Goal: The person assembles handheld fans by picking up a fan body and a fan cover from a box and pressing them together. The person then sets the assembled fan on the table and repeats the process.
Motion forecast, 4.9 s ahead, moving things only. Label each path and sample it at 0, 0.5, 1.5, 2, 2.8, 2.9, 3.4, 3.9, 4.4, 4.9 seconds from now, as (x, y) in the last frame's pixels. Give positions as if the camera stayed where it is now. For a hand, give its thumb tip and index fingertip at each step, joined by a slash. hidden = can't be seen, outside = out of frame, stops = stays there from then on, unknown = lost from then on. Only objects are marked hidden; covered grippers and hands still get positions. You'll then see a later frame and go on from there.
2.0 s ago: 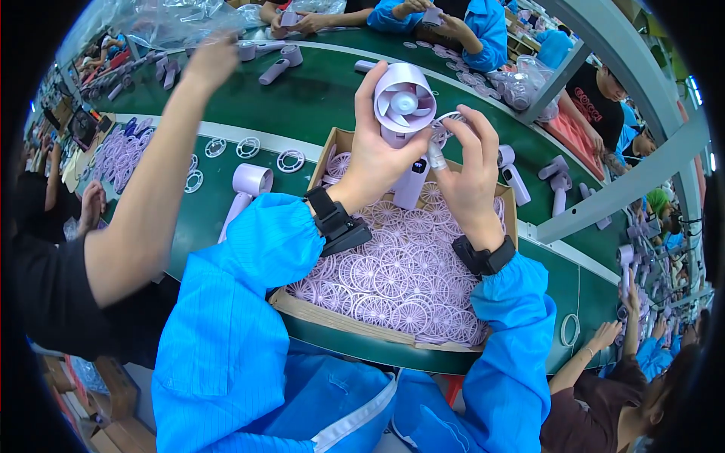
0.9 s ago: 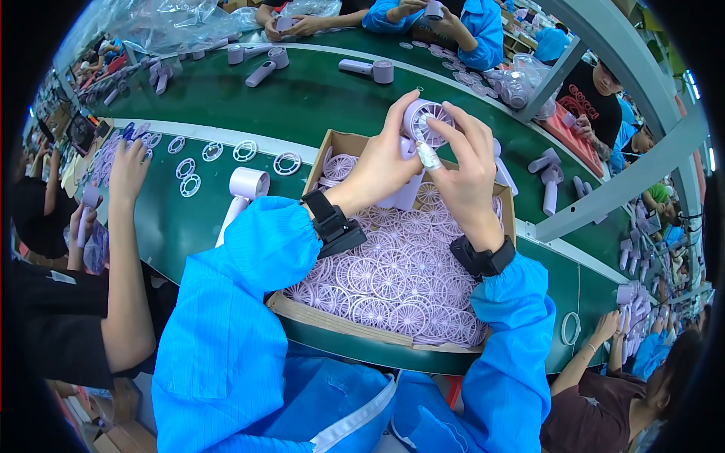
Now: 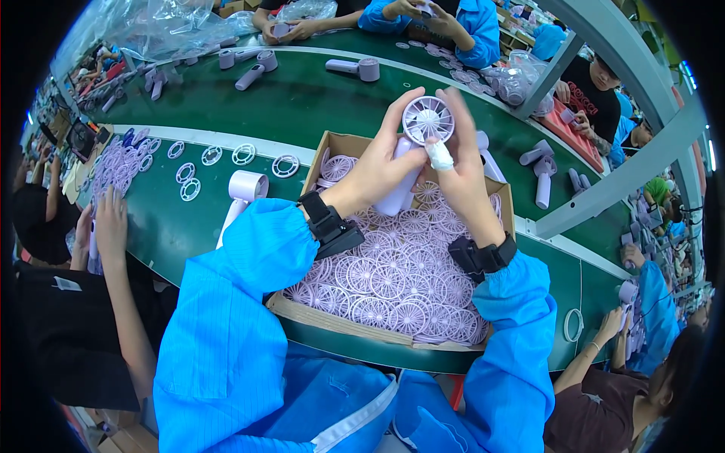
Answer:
lilac handheld fan body: (410, 153) (416, 152) (390, 108) (390, 108) hidden hidden hidden hidden hidden hidden
lilac handheld fan body: (242, 200) (242, 200) (250, 195) (253, 192) (377, 116) (388, 121) (381, 124) (406, 143) (407, 152) (414, 154)
left hand: (430, 148)/(422, 95) (431, 144)/(432, 100) (306, 98)/(321, 79) (245, 216)/(237, 170) (403, 122)/(350, 65) (409, 132)/(354, 66) (411, 137)/(358, 73) (411, 147)/(393, 88) (418, 158)/(407, 98) (413, 133)/(417, 98)
right hand: (428, 138)/(424, 106) (447, 128)/(439, 102) (367, 246)/(347, 234) (373, 215)/(362, 204) (440, 139)/(443, 123) (441, 138)/(443, 122) (419, 153)/(433, 125) (420, 154)/(428, 120) (423, 155)/(425, 125) (435, 138)/(437, 98)

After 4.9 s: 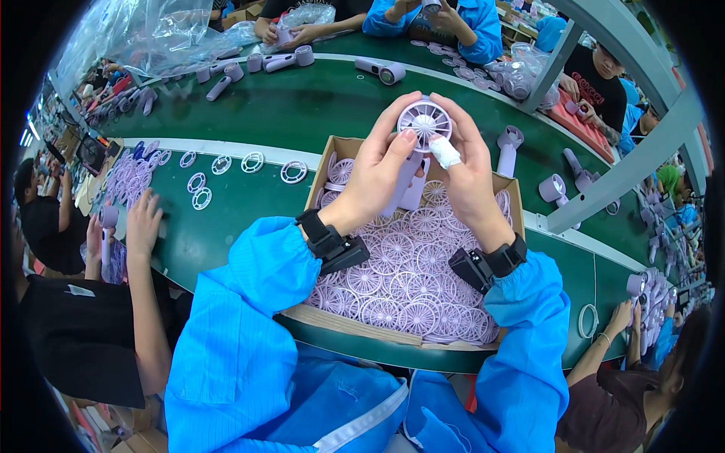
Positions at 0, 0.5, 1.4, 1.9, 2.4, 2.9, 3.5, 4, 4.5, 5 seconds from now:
lilac handheld fan body: (411, 153) (415, 153) (348, 88) (348, 88) (348, 88) (348, 88) hidden hidden hidden hidden
round lilac fan cover: (425, 126) (434, 140) hidden hidden hidden hidden hidden hidden hidden hidden
lilac handheld fan body: (472, 143) (472, 143) (399, 114) (366, 74) (404, 117) (402, 119) (393, 124) (410, 139) (424, 142) (420, 148)
round lilac fan cover: hidden hidden hidden (390, 214) (440, 149) (444, 139) (438, 151) (447, 127) (441, 132) (436, 128)
left hand: (410, 132)/(413, 97) (431, 162)/(429, 104) (387, 145)/(389, 136) (380, 95)/(369, 81) (431, 138)/(393, 100) (426, 143)/(380, 107) (423, 142)/(380, 110) (426, 152)/(395, 111) (437, 167)/(420, 106) (438, 165)/(423, 112)
right hand: (433, 135)/(433, 95) (442, 131)/(432, 104) (383, 250)/(358, 242) (383, 218)/(371, 210) (446, 133)/(455, 116) (437, 145)/(429, 129) (444, 149)/(429, 138) (439, 148)/(447, 115) (434, 158)/(441, 124) (441, 149)/(441, 114)

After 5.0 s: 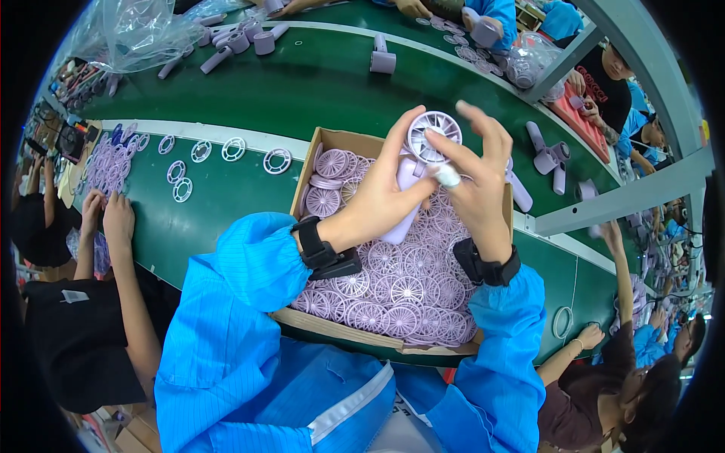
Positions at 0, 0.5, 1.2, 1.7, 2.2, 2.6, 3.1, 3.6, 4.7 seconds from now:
lilac handheld fan body: (417, 168) (426, 172) (308, 110) stops
round lilac fan cover: (435, 137) (443, 161) hidden hidden hidden hidden hidden hidden hidden
lilac handheld fan body: (515, 185) (515, 185) (490, 165) (460, 93) (374, 134) (364, 126) (377, 141) (382, 149) (409, 156)
round lilac fan cover: hidden hidden hidden hidden hidden (392, 213) (425, 156) (427, 148) (424, 146)
left hand: (432, 179)/(422, 115) (423, 166)/(434, 115) (373, 122)/(379, 92) (405, 139)/(405, 111) (397, 144)/(361, 75) (384, 130)/(343, 73) (413, 163)/(365, 89) (413, 163)/(354, 88) (411, 167)/(404, 103)
right hand: (438, 159)/(443, 126) (451, 159)/(445, 125) (503, 192)/(501, 178) (483, 142)/(483, 121) (377, 250)/(356, 233) (391, 213)/(379, 193) (427, 167)/(440, 143) (413, 174)/(429, 143) (423, 172)/(429, 140)

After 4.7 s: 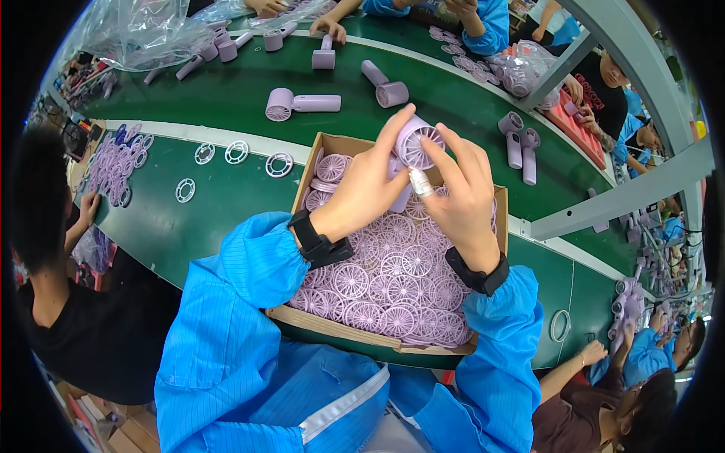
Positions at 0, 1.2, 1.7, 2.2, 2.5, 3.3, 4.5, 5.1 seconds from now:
lilac handheld fan body: (408, 156) (417, 196) (396, 155) (382, 144) (383, 147) (389, 151) (407, 162) (410, 165)
round lilac fan cover: (423, 147) hidden (432, 142) (433, 152) (430, 145) (440, 146) (426, 149) (429, 150)
left hand: (410, 168)/(403, 106) (432, 210)/(438, 181) (411, 150)/(386, 100) (413, 154)/(366, 90) (414, 159)/(360, 88) (411, 154)/(375, 94) (411, 175)/(411, 115) (416, 175)/(412, 115)
right hand: (422, 173)/(427, 141) (432, 174)/(429, 151) (440, 171)/(439, 157) (423, 173)/(424, 152) (422, 175)/(425, 148) (429, 171)/(439, 138) (423, 178)/(427, 148) (424, 177)/(427, 153)

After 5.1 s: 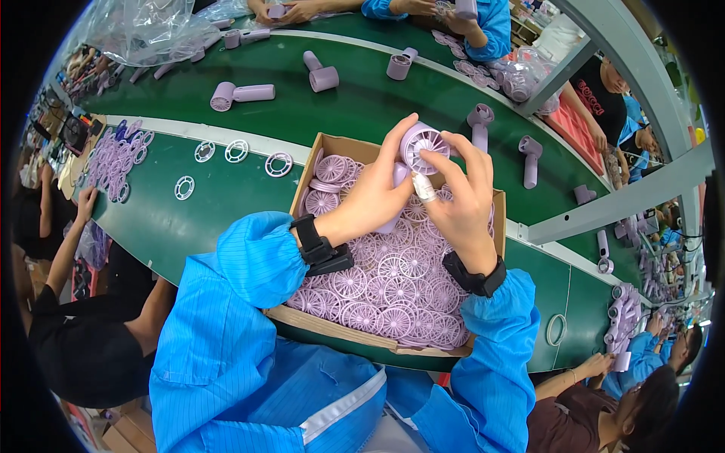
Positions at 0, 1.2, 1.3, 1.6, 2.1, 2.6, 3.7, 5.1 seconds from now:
lilac handheld fan body: (409, 165) (406, 153) (393, 141) (384, 141) (385, 141) (411, 158) (413, 172) (368, 131)
round lilac fan cover: (428, 151) (440, 149) (440, 152) (425, 153) (432, 154) (431, 153) (433, 153) (366, 96)
left hand: (415, 176)/(412, 116) (416, 152)/(406, 109) (418, 153)/(382, 91) (413, 157)/(365, 88) (414, 155)/(371, 88) (418, 175)/(409, 109) (425, 184)/(422, 117) (376, 125)/(349, 93)
right hand: (423, 178)/(426, 153) (437, 164)/(441, 142) (438, 162)/(439, 147) (420, 171)/(431, 148) (423, 175)/(428, 144) (422, 177)/(432, 146) (425, 171)/(432, 140) (472, 150)/(456, 134)

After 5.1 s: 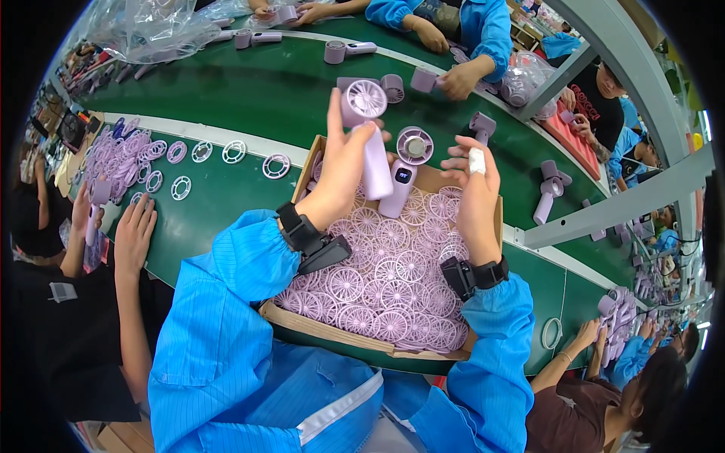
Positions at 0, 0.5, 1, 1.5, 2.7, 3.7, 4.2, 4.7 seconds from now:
lilac handheld fan body: (369, 134) (350, 79) stops
lilac handheld fan body: (481, 129) (481, 129) (468, 126) (466, 121) (363, 140) stops
left hand: (376, 128)/(350, 95) (383, 133)/(381, 98) (385, 141)/(398, 130) (383, 142)/(398, 139) (383, 137)/(398, 134) (386, 134)/(396, 132) (383, 131)/(394, 133) (377, 126)/(374, 128)
right hand: (470, 154)/(455, 139) (478, 144)/(469, 138) (459, 140)/(463, 122) (457, 136)/(458, 134) (375, 259)/(369, 249) (378, 256)/(363, 238) (369, 258)/(353, 240) (380, 257)/(381, 255)

